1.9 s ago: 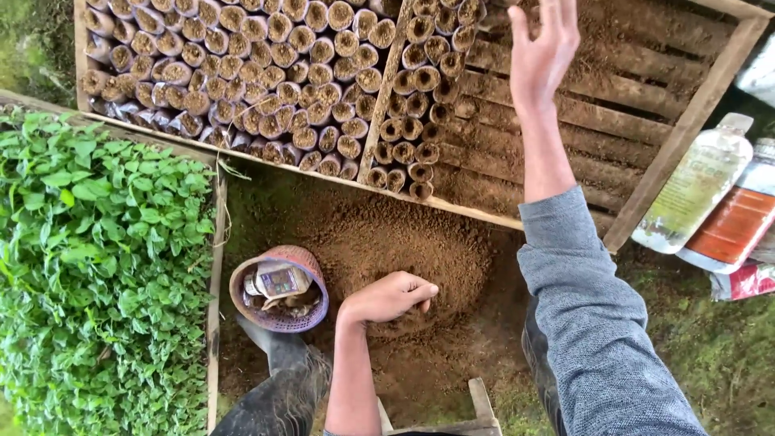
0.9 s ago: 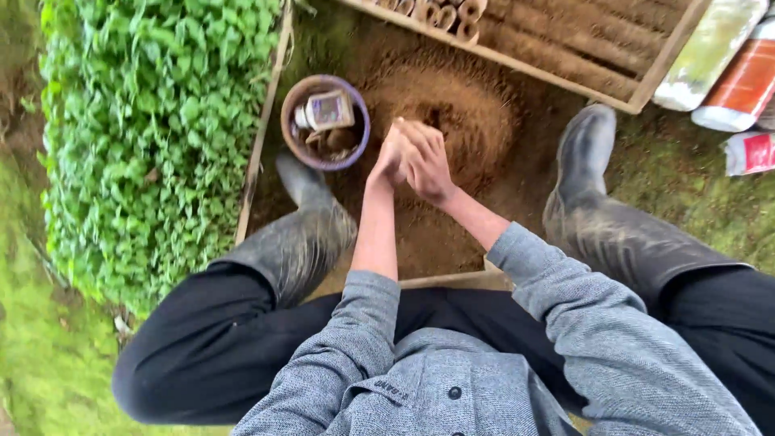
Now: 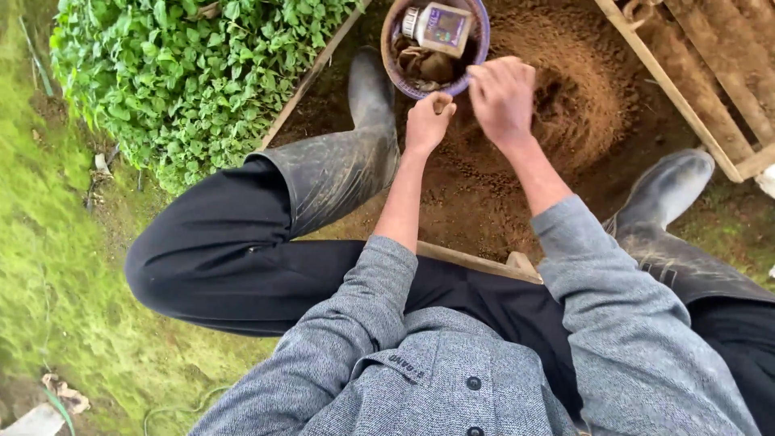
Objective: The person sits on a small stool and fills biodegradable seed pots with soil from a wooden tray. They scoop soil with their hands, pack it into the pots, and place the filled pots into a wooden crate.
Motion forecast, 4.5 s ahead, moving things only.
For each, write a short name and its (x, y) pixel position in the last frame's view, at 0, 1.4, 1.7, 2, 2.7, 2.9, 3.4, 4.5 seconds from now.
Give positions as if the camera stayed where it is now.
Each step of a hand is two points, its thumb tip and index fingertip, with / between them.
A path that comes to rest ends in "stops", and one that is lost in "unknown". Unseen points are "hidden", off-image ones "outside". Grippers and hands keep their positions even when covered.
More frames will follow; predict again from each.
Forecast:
small brown seed pot sleeve: (443, 103) (428, 45) (501, 53) (572, 75) (594, 82) (581, 84) (565, 78) (561, 81)
left hand: (453, 106)/(452, 104) (420, 62)/(421, 54) (492, 62)/(495, 55) (563, 72)/(560, 62) (568, 84)/(594, 60) (579, 76)/(580, 63) (564, 88)/(556, 83) (564, 90)/(569, 51)
right hand: (473, 73)/(470, 69) (438, 38)/(435, 41) (509, 57)/(507, 61) (587, 75)/(588, 61) (613, 84)/(627, 66) (593, 88)/(608, 66) (562, 99)/(574, 75) (559, 94)/(565, 77)

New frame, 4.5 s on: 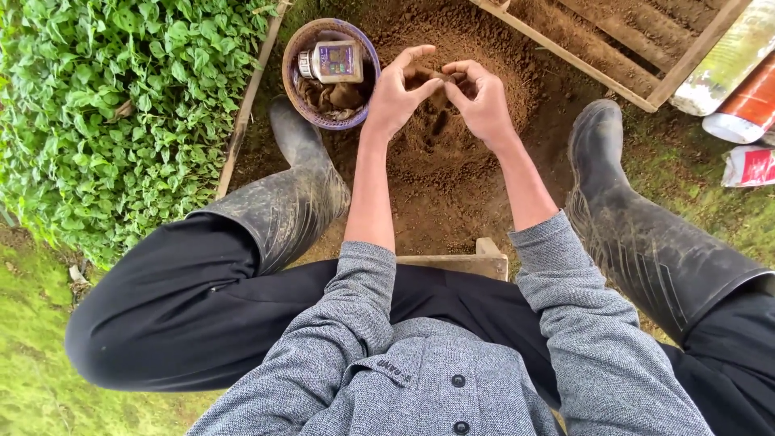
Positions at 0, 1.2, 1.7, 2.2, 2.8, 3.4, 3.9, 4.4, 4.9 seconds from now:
small brown seed pot sleeve: (438, 76) (440, 84) (389, 72) (374, 79) (400, 102) (420, 117) (425, 114) (424, 113) (405, 112)
left hand: (443, 83)/(435, 49) (438, 79)/(425, 46) (379, 59)/(357, 31) (363, 66)/(341, 36) (394, 93)/(393, 58) (436, 140)/(428, 147) (436, 126)/(444, 111) (437, 130)/(435, 140) (415, 126)/(422, 142)
right hand: (442, 87)/(441, 72) (431, 103)/(434, 79) (430, 133)/(467, 102) (379, 115)/(386, 70) (415, 131)/(428, 86) (440, 99)/(430, 98) (439, 119)/(423, 99) (438, 117)/(436, 107) (443, 126)/(421, 94)

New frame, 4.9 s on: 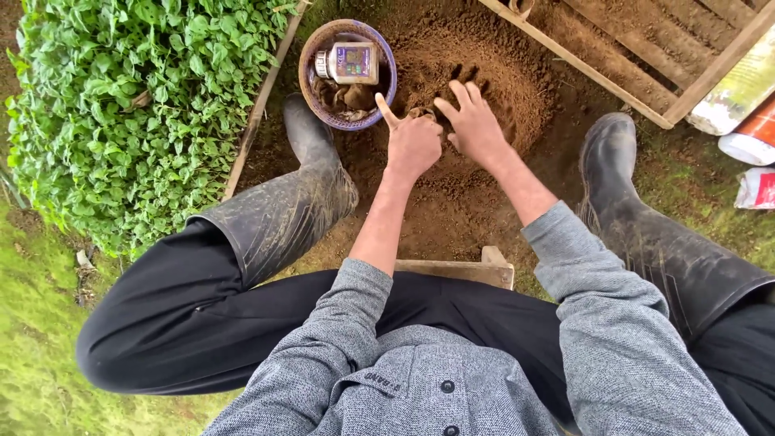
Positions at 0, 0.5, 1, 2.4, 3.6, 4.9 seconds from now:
small brown seed pot sleeve: (423, 116) (438, 118) (434, 122) (443, 120) (441, 127) (434, 125)
left hand: (432, 130)/(437, 147) (444, 138)/(450, 141) (443, 141)/(442, 134) (444, 144)/(449, 150) (453, 145)/(455, 138) (443, 139)/(442, 158)
right hand: (459, 132)/(439, 99) (453, 129)/(434, 107) (461, 152)/(443, 94) (457, 127)/(434, 104) (465, 138)/(440, 115) (474, 88)/(463, 56)

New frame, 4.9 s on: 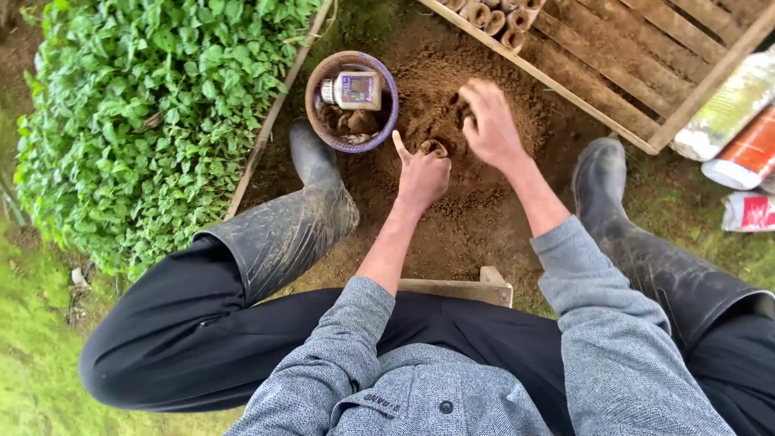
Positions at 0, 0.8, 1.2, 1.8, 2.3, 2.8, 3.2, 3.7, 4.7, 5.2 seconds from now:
small brown seed pot sleeve: (434, 150) (443, 151) (439, 151) (431, 149) (440, 150) (463, 134) (470, 131) (465, 122) (421, 135) (433, 133)
left hand: (442, 164)/(441, 182) (448, 171)/(455, 169) (443, 164)/(448, 168) (435, 169)/(439, 170) (444, 168)/(449, 161) (446, 124)/(459, 134) (451, 109)/(476, 119) (447, 109)/(474, 109) (412, 119)/(430, 127) (425, 109)/(440, 123)
right hand: (470, 117)/(460, 89) (463, 144)/(447, 126) (462, 158)/(433, 137) (450, 149)/(441, 136) (457, 171)/(441, 144) (470, 136)/(466, 114) (470, 139)/(477, 110) (466, 139)/(465, 121) (453, 132)/(447, 125) (439, 136)/(435, 116)

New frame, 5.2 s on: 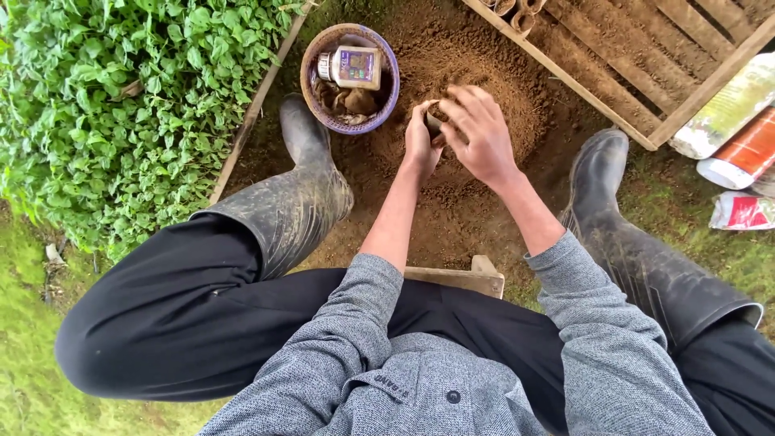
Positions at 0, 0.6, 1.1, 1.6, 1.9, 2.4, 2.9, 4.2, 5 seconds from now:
small brown seed pot sleeve: (436, 120) (433, 117) (431, 119) (417, 118) (427, 120) (434, 117) (433, 120) stops
left hand: (429, 95)/(444, 110) (426, 101)/(441, 104) (424, 106)/(439, 109) (412, 100)/(426, 112) (419, 106)/(434, 112) (425, 105)/(442, 106) (427, 104)/(438, 107) (428, 98)/(439, 115) (425, 110)/(436, 113)
right hand: (443, 124)/(439, 103) (434, 131)/(428, 114) (430, 132)/(428, 115) (446, 139)/(445, 117) (457, 115)/(452, 108) (434, 130)/(435, 103) (434, 128)/(435, 102) (432, 133)/(439, 102) (431, 137)/(431, 105)

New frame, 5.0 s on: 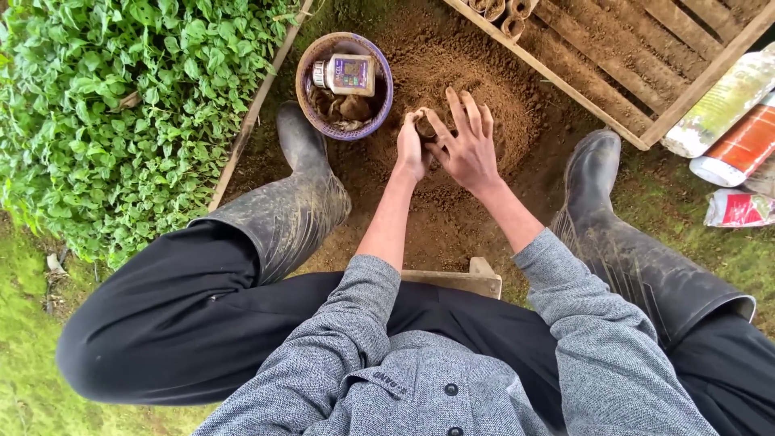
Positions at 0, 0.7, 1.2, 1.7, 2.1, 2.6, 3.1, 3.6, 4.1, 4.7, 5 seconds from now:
small brown seed pot sleeve: (425, 127) (425, 127) (422, 135) (421, 152) (489, 94) outside outside outside outside hidden hidden
left hand: (420, 115)/(431, 118) (417, 114)/(436, 120) (416, 118)/(432, 124) (407, 130)/(434, 142) (443, 129)/(448, 149) (489, 98)/(487, 116) (516, 63)/(516, 81) (512, 70)/(515, 90) (487, 91)/(492, 111) (436, 93)/(434, 108) (416, 109)/(413, 122)
right hand: (425, 141)/(425, 110) (428, 143)/(420, 117) (429, 150)/(420, 129) (424, 168)/(420, 147) (480, 102)/(476, 106) outside outside outside outside (504, 59)/(510, 32) (451, 128)/(455, 104)

